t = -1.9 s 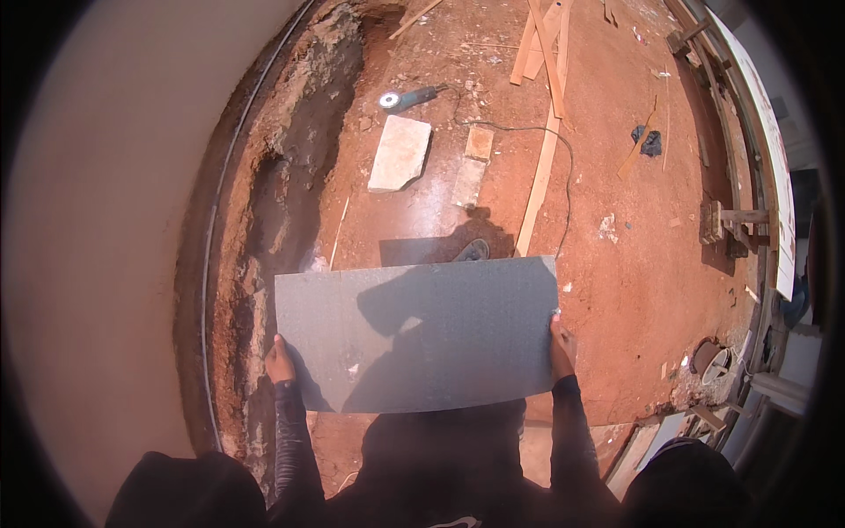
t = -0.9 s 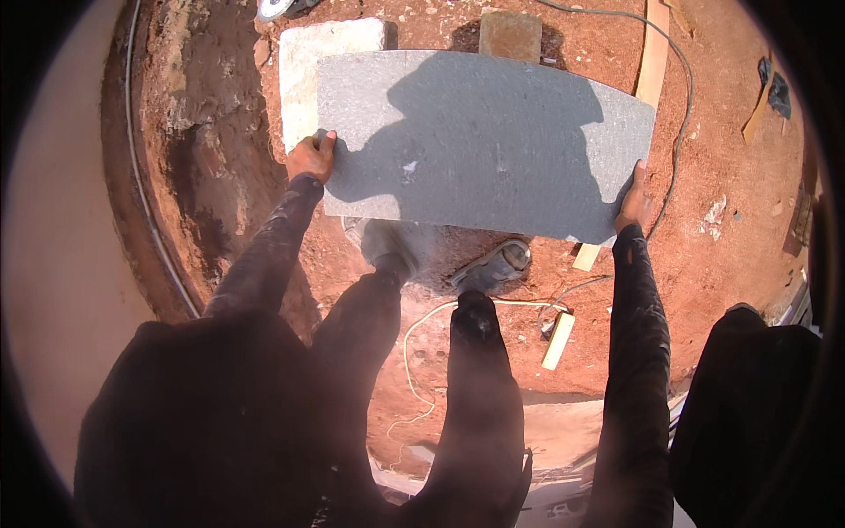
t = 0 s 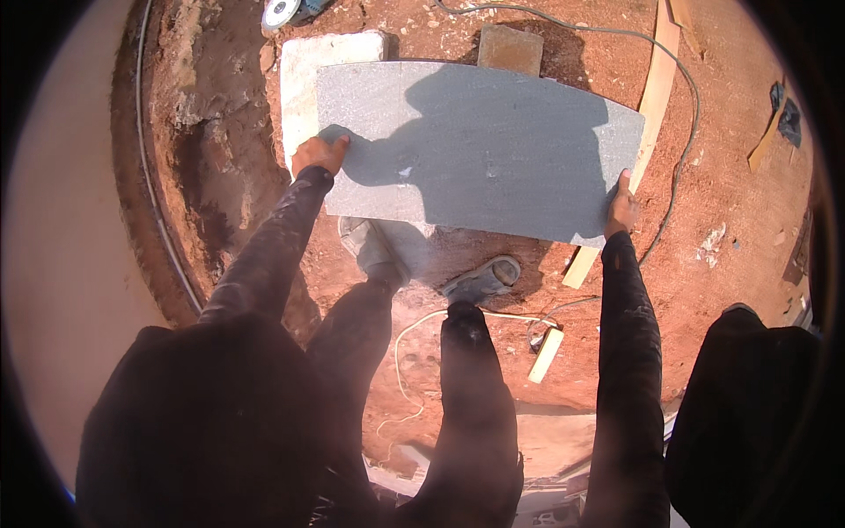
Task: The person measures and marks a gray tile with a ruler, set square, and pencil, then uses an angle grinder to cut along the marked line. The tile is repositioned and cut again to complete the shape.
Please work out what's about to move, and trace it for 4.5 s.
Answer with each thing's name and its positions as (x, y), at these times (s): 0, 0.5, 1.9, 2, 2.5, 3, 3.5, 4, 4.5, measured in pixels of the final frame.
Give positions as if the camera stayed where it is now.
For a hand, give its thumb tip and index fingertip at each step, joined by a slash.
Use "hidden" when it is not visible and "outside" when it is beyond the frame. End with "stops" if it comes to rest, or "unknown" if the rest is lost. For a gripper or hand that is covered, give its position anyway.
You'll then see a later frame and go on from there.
gray rectangular tile: (482, 149) (482, 150) (472, 151) (472, 151) (472, 151) (472, 151) (472, 151) (472, 151) (464, 158)
left hand: (345, 140)/(320, 154) (343, 150)/(313, 154) (359, 343)/(357, 341) (439, 382)/(421, 367) (699, 381)/(685, 368) (792, 165)/(776, 163) unknown
right hand: (620, 167)/(616, 190) (615, 174)/(617, 184) (683, 419)/(670, 415) (768, 383)/(758, 376) unknown

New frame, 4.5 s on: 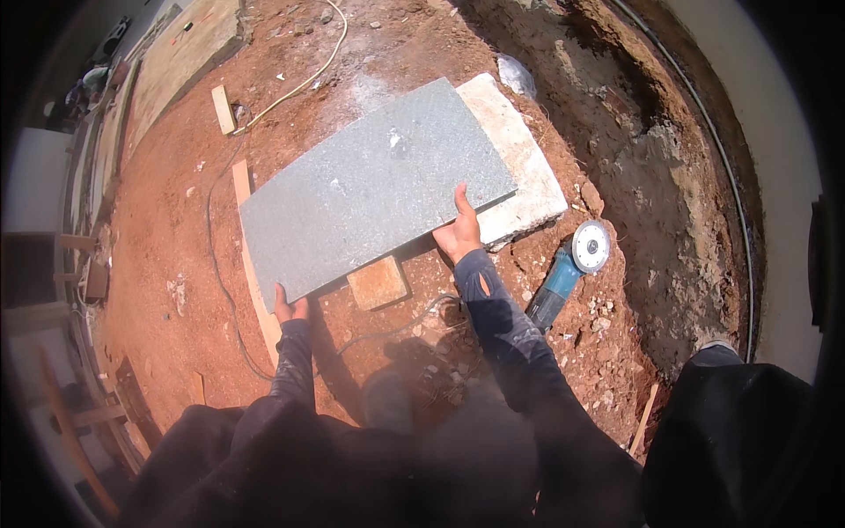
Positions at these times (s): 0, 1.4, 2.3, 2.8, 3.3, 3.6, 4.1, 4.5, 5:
gray rectangular tile: (370, 185) (395, 218) stops
teal angle grinder: (564, 275) (564, 275) (565, 269) (584, 294) (567, 250) (560, 233) (562, 230) (535, 228) (468, 192)
left hand: (273, 281)/(280, 274) (299, 310)/(303, 301) (401, 338)/(392, 322) (370, 414)/(365, 406) (513, 347)/(521, 316) (523, 356)/(513, 286) (502, 338)/(498, 330) (497, 330)/(495, 337) (373, 248)/(337, 228)
right hand: (465, 180)/(443, 177) (511, 242)/(508, 234) (524, 292)/(571, 288) (566, 316)/(568, 304) (539, 329)/(525, 273) (504, 308)/(508, 275) (506, 278)/(521, 260) (497, 282)/(513, 267) (462, 259)/(493, 227)

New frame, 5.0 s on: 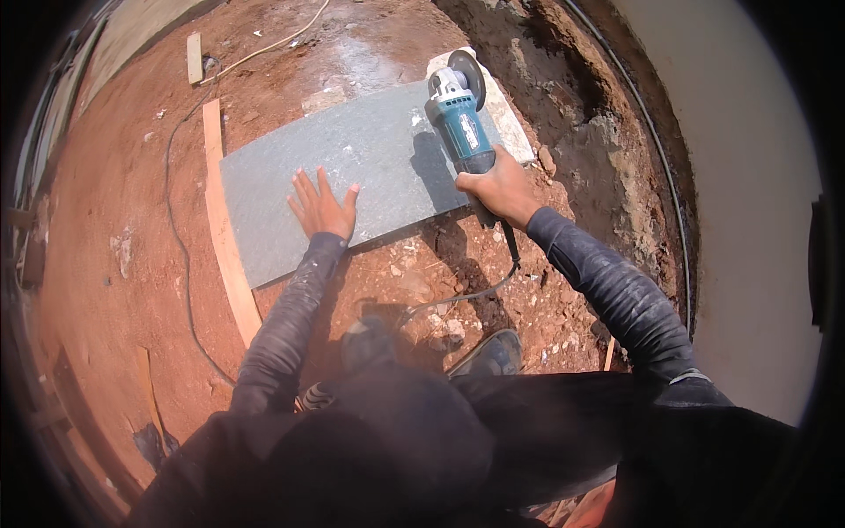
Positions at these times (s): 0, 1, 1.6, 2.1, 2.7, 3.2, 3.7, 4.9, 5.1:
teal angle grinder: (462, 127) (390, 93) stops
right hand: (458, 180)/(479, 160) (382, 130)/(408, 116) (378, 126)/(405, 113) (377, 125)/(403, 114) (376, 126)/(403, 114) (377, 126)/(402, 115) (377, 125)/(402, 115) (383, 133)/(408, 119) (384, 134)/(408, 119)

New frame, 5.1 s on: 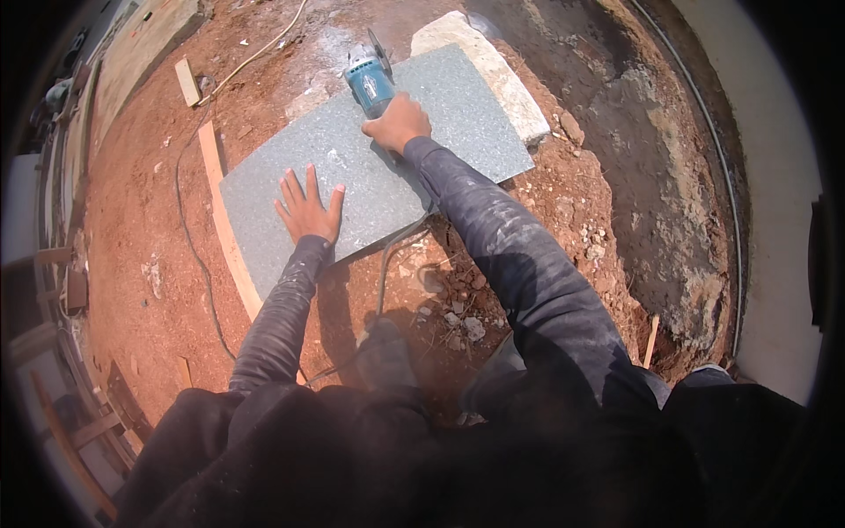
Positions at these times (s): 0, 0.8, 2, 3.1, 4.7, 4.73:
teal angle grinder: (371, 86) (374, 93) (382, 103) (388, 116) (400, 139) (400, 139)
right hand: (372, 129)/(400, 106) (373, 135)/(404, 115) (379, 147)/(411, 125) (387, 161)/(418, 140) (402, 188)/(433, 163) (403, 189)/(434, 164)

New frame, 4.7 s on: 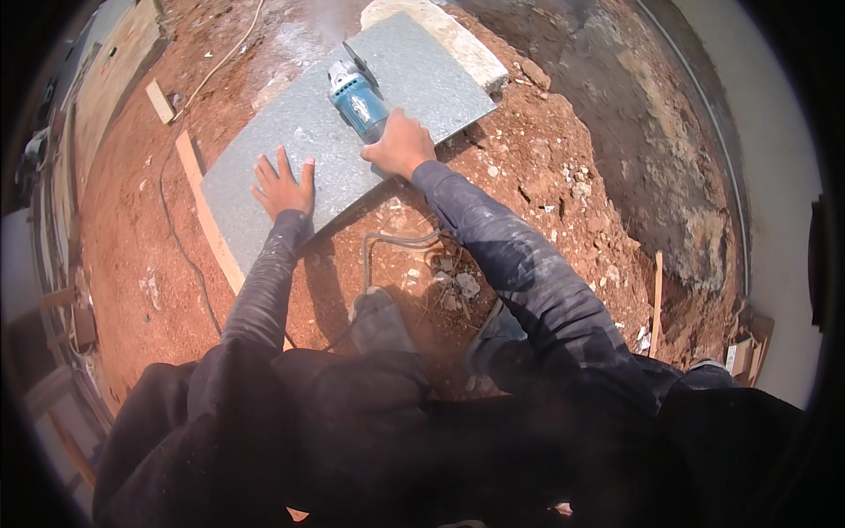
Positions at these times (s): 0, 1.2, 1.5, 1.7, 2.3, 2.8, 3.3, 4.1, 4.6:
teal angle grinder: (359, 106) (372, 122) (376, 127) (376, 130) (384, 139) (389, 146) (397, 157) (406, 171) (413, 180)
right hand: (369, 152)/(397, 125) (383, 170)/(408, 143) (387, 175)/(411, 150) (389, 179)/(413, 154) (399, 188)/(421, 165) (405, 198)/(427, 176) (413, 209)/(432, 187) (419, 223)/(439, 202) (422, 232)/(447, 203)

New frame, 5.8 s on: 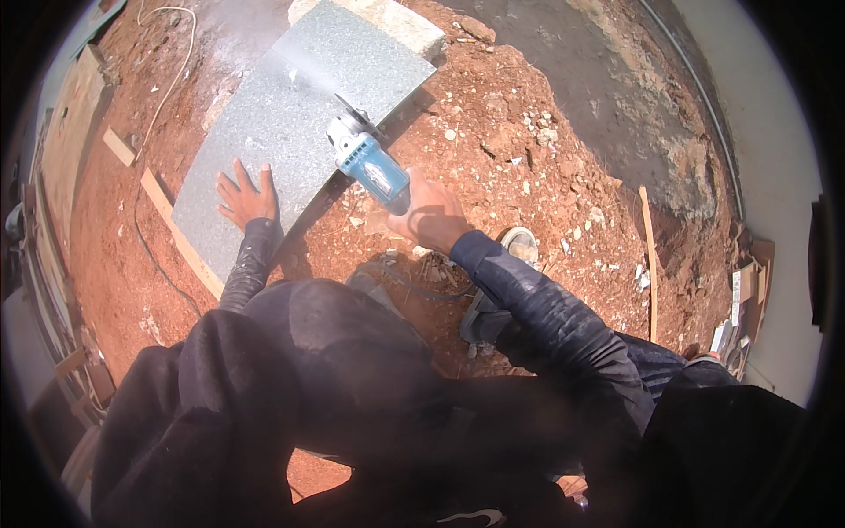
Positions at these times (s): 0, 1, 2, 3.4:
teal angle grinder: (372, 166) (354, 150) (339, 137) (288, 100)
right hand: (394, 216)/(415, 187) (386, 197)/(400, 172) (368, 184)/(385, 157) (313, 148)/(331, 117)

